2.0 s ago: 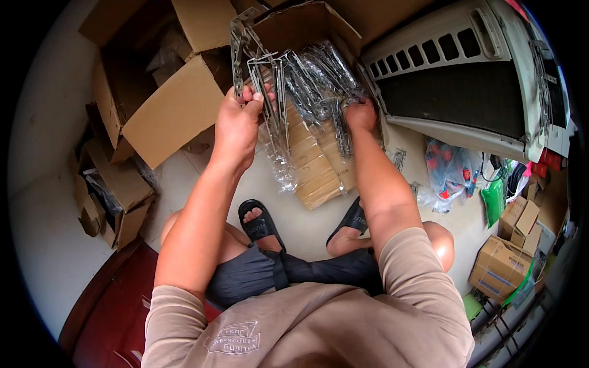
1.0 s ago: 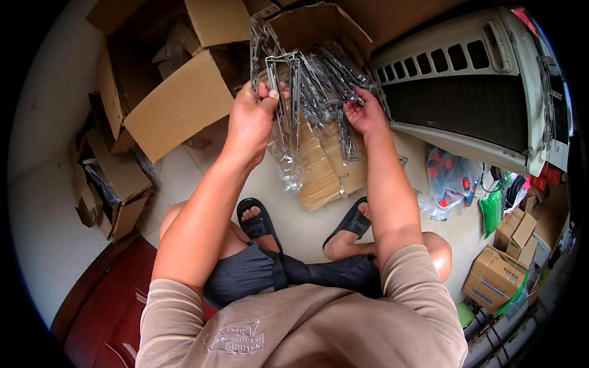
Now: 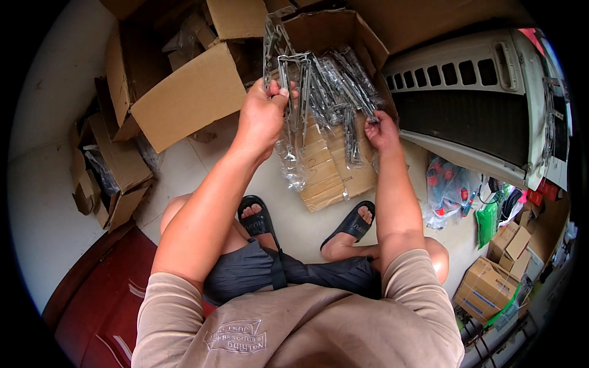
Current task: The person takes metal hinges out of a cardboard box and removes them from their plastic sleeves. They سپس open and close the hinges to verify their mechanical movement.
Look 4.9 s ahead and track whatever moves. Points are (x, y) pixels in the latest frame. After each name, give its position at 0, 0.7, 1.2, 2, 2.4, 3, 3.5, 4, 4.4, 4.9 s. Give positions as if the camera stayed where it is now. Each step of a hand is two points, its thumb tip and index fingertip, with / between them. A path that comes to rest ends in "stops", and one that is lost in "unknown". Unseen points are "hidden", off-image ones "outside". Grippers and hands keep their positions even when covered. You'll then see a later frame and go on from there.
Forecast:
bare metal hinge: (271, 51) (271, 53) (271, 59) (277, 61) (282, 62) (278, 62) (275, 61) stops
metal hinge with clear sleeve: (294, 109) (297, 110) (294, 111) (311, 112) (321, 113) (322, 114) (319, 115) (316, 119) (313, 119) (312, 121)
folding steel hinge: (358, 98) (353, 94) (355, 97) (357, 111) (349, 115) (329, 121) (335, 94) (333, 89) (329, 89) (327, 91)
left hand: (287, 90)/(282, 91) (285, 94)/(286, 90) (288, 95)/(287, 92) (286, 95)/(288, 91) (290, 97)/(293, 92) (285, 99)/(285, 97) (284, 99)/(286, 94) (285, 102)/(288, 96) stops
right hand: (375, 111)/(372, 110) (358, 108)/(365, 118) (372, 118)/(366, 125) (368, 135)/(370, 140) (357, 130)/(362, 133) (342, 125)/(346, 126) (345, 96)/(342, 100) (342, 101)/(342, 99) (334, 99)/(337, 97) (321, 85)/(323, 93)

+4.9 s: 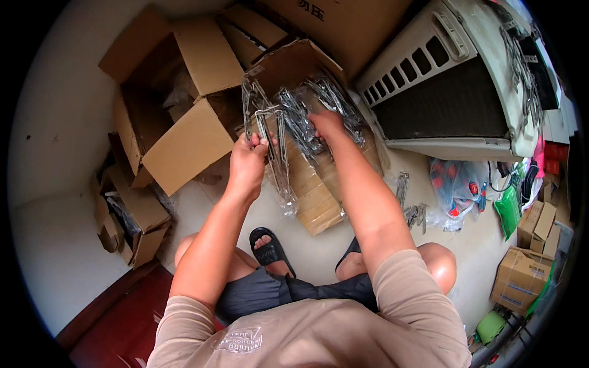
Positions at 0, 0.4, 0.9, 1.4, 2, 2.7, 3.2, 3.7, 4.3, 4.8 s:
bare metal hinge: (249, 107) (248, 108) (243, 106) (246, 105) (264, 120) (274, 127) (269, 127) stops
metal hinge with clear sleeve: (277, 152) (273, 154) (267, 150) (269, 148) (283, 164) (286, 166) (278, 150) stops
folding steel hinge: (314, 120) (332, 149) (330, 153) (332, 150) (336, 163) (349, 161) (343, 169) (343, 181) (354, 184) (372, 166)
metal hinge in loose plastic: hidden hidden hidden hidden hidden (300, 120) (300, 120) (286, 118) (318, 135) (308, 147)
left hand: (267, 141)/(265, 137) (266, 142)/(263, 140) (263, 141)/(262, 137) (266, 139)/(267, 134) (280, 150)/(278, 151) (282, 154)/(270, 149) (282, 138)/(266, 126) (283, 112)/(291, 109) (325, 142)/(322, 133) (309, 131)/(310, 128)
right hand: (307, 115)/(311, 122) (322, 124)/(320, 122) (331, 119)/(330, 121) (347, 118)/(343, 120) (347, 128)/(333, 126) (351, 118)/(342, 120) (346, 123)/(331, 125) (337, 127)/(330, 134) (330, 147)/(340, 137) (369, 120)/(370, 115)

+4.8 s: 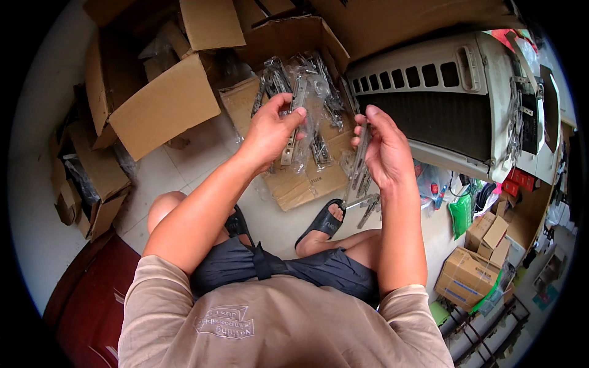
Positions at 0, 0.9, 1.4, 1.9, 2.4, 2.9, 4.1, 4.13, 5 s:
folding steel hinge: (360, 156) (329, 151) (337, 149) (337, 143) (330, 132) (329, 134) (334, 136) (334, 136) (325, 153)
metal hinge in loose plastic: (295, 124) (313, 131) (317, 132) (321, 139) (314, 130) (312, 133) (313, 136) (314, 136) (294, 117)
left hand: (304, 110)/(303, 106) (307, 115)/(320, 111) (318, 135)/(329, 116) (331, 166)/(333, 123) (324, 155)/(321, 111) (326, 156)/(325, 116) (330, 171)/(329, 117) (331, 170)/(329, 117) (291, 105)/(302, 96)
right hand: (369, 114)/(366, 108) (349, 116)/(348, 108) (360, 110)/(356, 105) (355, 114)/(357, 105) (329, 134)/(344, 120) (325, 142)/(339, 128) (333, 152)/(344, 126) (333, 152)/(344, 126) (324, 157)/(322, 145)

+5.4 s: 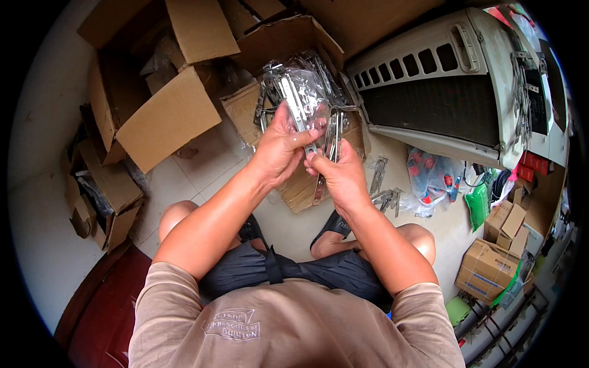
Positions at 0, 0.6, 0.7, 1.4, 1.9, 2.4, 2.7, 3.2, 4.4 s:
folding steel hinge: (329, 154) (334, 150) (335, 150) (342, 143) (339, 142) (342, 140) (333, 143) (322, 138) (323, 128)
metal hinge in loose plastic: (298, 111) (301, 111) (302, 110) (301, 108) (306, 108) (296, 107) (295, 110) (283, 107) (306, 127)
left hand: (316, 130)/(309, 101) (311, 142)/(314, 106) (312, 141)/(313, 105) (306, 116)/(301, 98) (297, 101)/(301, 93) (297, 101)/(303, 93) (289, 97)/(303, 94) (287, 97)/(296, 95) (314, 122)/(318, 107)
right hand: (311, 154)/(319, 148) (315, 153)/(321, 144) (317, 152)/(323, 143) (331, 138)/(331, 135) (338, 131)/(325, 124) (344, 128)/(327, 121) (333, 135)/(316, 129) (318, 146)/(310, 136) (318, 146)/(336, 120)

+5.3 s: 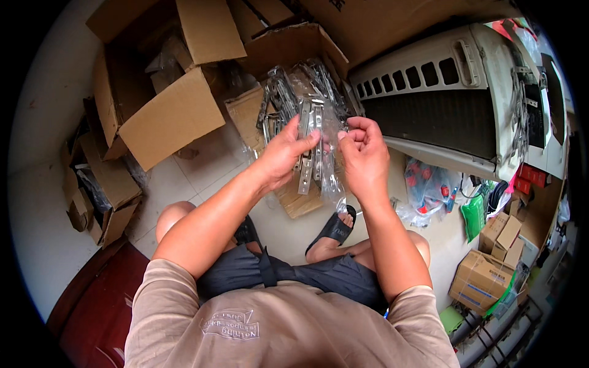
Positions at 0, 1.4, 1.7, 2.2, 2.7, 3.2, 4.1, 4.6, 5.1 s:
metal hinge with clear sleeve: (271, 131) (271, 131) (271, 131) (271, 131) (271, 131) (271, 131) (277, 142) stops
folding steel hinge: (318, 141) (314, 144) (306, 151) (305, 137) (315, 99) (315, 102) (326, 111) stops
metal hinge in loose plastic: (306, 144) (305, 145) (295, 147) (296, 134) (311, 99) (310, 103) (319, 111) stops
left hand: (319, 131)/(322, 119) (316, 137)/(315, 132) (303, 142)/(303, 136) (306, 144)/(303, 133) (316, 155)/(321, 149) (317, 161)/(323, 159) (243, 94)/(246, 88) (254, 106)/(249, 100) (260, 121)/(251, 114)
right hand: (338, 136)/(347, 126) (302, 163)/(314, 151) (295, 165)/(307, 157) (300, 159)/(311, 148) (313, 111)/(324, 111) (319, 117)/(332, 111) (275, 155)/(291, 144) (274, 156)/(292, 146) (275, 152)/(290, 145)

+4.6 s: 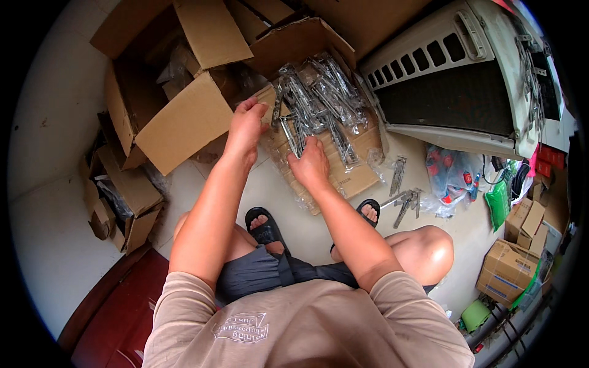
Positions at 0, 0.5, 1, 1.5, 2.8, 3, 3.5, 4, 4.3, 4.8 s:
bare metal hinge: (277, 106) (276, 103) (273, 104) (277, 87) (275, 109) (278, 111) (293, 120) (296, 124) (297, 122) (301, 125)
metal hinge with clear sleeve: (294, 139) (295, 138) (293, 140) (297, 141) (302, 138) (306, 139) (303, 130) (303, 133) (306, 132) (310, 136)
left hand: (265, 105)/(260, 100) (274, 120)/(265, 114) (271, 121)/(272, 124) (269, 112)/(274, 110) (274, 125)/(276, 125) (278, 126)/(278, 126) (302, 126)/(303, 131) (305, 133)/(300, 132) (305, 132)/(303, 134) (308, 134)/(305, 130)
right hand: (292, 154)/(308, 142) (292, 149)/(306, 141) (304, 144)/(305, 140) (307, 139)/(307, 140) (301, 144)/(304, 136) (304, 142)/(309, 135) (300, 143)/(304, 130) (298, 148)/(300, 135) (301, 147)/(303, 136) (314, 122)/(314, 121)

